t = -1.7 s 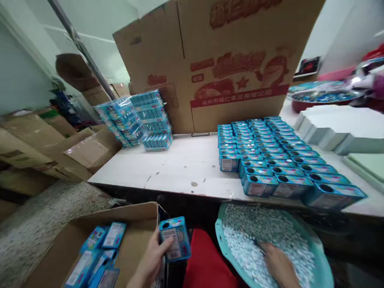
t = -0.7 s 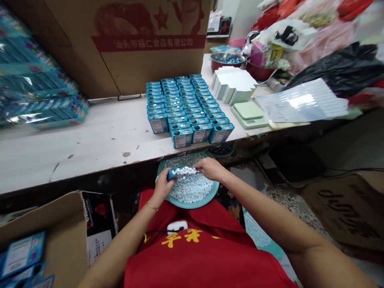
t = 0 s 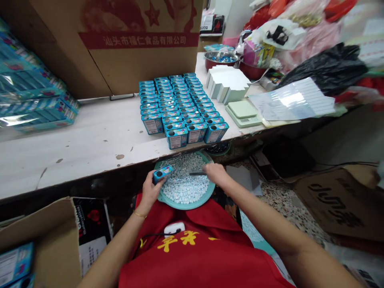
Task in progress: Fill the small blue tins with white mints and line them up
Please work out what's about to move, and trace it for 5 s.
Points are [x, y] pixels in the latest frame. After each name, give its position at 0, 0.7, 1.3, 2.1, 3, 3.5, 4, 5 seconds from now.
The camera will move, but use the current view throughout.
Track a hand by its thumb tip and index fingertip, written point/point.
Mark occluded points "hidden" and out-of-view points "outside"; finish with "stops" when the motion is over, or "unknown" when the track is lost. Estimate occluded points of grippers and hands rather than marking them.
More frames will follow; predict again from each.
metal scoop: [197, 173] [182, 171] [177, 170] [185, 182] [179, 173] [186, 182] [184, 175] hidden
small blue tin: [163, 174] [159, 176] [168, 176] [153, 177] [170, 177] [159, 177] [159, 176] [166, 178]
left hand: [164, 179]/[159, 173] [162, 179]/[157, 173] [168, 181]/[166, 173] [156, 181]/[150, 175] [170, 182]/[168, 175] [161, 181]/[156, 175] [161, 180]/[155, 175] [159, 187]/[163, 177]
right hand: [208, 172]/[203, 173] [196, 172]/[190, 172] [184, 170]/[183, 169] [188, 181]/[183, 180] [187, 172]/[186, 172] [194, 182]/[188, 182] [197, 177]/[190, 176] unknown

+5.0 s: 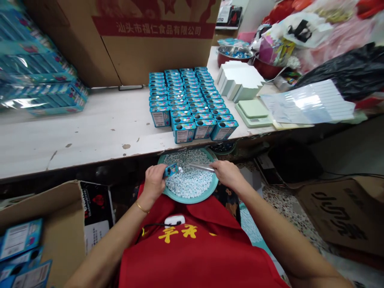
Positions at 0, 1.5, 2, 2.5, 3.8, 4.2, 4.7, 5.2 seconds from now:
metal scoop: hidden [191, 184] [190, 184] [190, 176] hidden [186, 174] [190, 166] [186, 168]
small blue tin: [170, 170] [160, 124] stops
small blue tin: hidden outside [110, 226] [145, 205] [172, 171] [160, 170] [166, 168] [175, 171]
left hand: [163, 178]/[167, 169] [28, 283]/[10, 285] [100, 231]/[104, 218] [143, 211]/[151, 195] [173, 176]/[172, 167] [163, 174]/[157, 168] [167, 173]/[163, 166] [173, 176]/[173, 168]

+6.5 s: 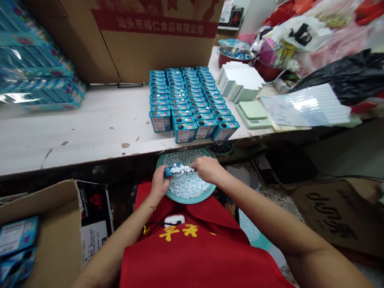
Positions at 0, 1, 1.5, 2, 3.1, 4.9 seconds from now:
metal scoop: [183, 169] [182, 178] [183, 168] [184, 170] [197, 176] hidden
small blue tin: [170, 171] [154, 171] [169, 170] [170, 170] [160, 126] [162, 121]
small blue tin: hidden outside outside outside hidden [58, 257]
left hand: [170, 176]/[169, 168] [158, 177]/[152, 171] [169, 175]/[167, 167] [168, 177]/[168, 168] [164, 131]/[151, 116] [29, 276]/[39, 275]
right hand: [199, 169]/[194, 172] [188, 178]/[184, 177] [198, 168]/[190, 169] [199, 169]/[191, 170] [208, 178]/[201, 179] unknown

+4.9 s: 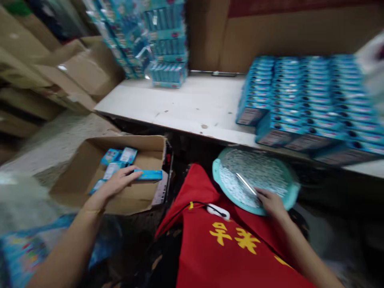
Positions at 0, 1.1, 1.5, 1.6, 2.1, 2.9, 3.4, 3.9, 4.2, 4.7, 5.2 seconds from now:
metal scoop: hidden [248, 168] [263, 170] [263, 169] [263, 178] [262, 167] [270, 170] [245, 177] [260, 168] [263, 168] [246, 177]
small blue tin: [148, 175] [220, 158] [239, 165] [240, 166] [228, 158] [237, 164] [238, 163] [226, 156] [230, 158] [240, 165] [228, 157]
left hand: [144, 174]/[144, 178] [227, 162]/[222, 154] [242, 170]/[243, 163] [242, 172]/[244, 164] [235, 163]/[231, 155] [240, 168]/[241, 160] [239, 167]/[239, 159] [233, 160]/[228, 152] [236, 163]/[234, 155] [242, 169]/[243, 161] [233, 162]/[230, 154]

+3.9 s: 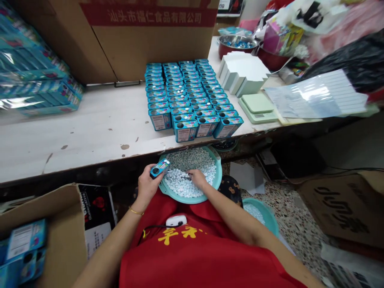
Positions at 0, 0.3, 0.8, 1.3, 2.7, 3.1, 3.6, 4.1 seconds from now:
metal scoop: [187, 175] [188, 166] [185, 170] [187, 175] [195, 167] [193, 166] [184, 171] [196, 162]
small blue tin: [160, 169] [165, 169] [176, 170] [162, 169] [171, 172] [169, 170] [169, 173] [137, 150]
left hand: [163, 172]/[158, 166] [168, 173]/[164, 166] [176, 175]/[175, 167] [165, 174]/[161, 167] [172, 177]/[168, 168] [173, 176]/[167, 167] [172, 178]/[167, 169] [139, 153]/[133, 142]
right hand: [190, 174]/[185, 173] [202, 168]/[194, 167] [196, 168]/[193, 169] [194, 175]/[189, 174] [213, 168]/[205, 168] [211, 166]/[202, 164] [202, 171]/[192, 168] [213, 166]/[204, 162]

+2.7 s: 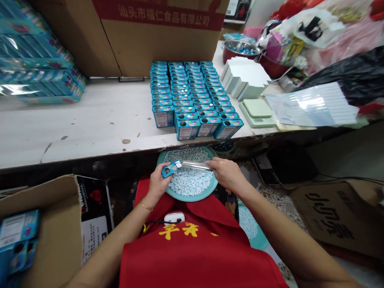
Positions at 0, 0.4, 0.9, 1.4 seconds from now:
metal scoop: [196, 166] [193, 164] [185, 168] [197, 160]
small blue tin: [171, 169] [169, 167] [169, 170] [140, 145]
left hand: [172, 174]/[168, 165] [173, 173]/[167, 164] [172, 174]/[168, 166] [142, 147]/[137, 136]
right hand: [213, 167]/[204, 167] [211, 165]/[202, 162] [202, 169]/[193, 166] [214, 164]/[205, 161]

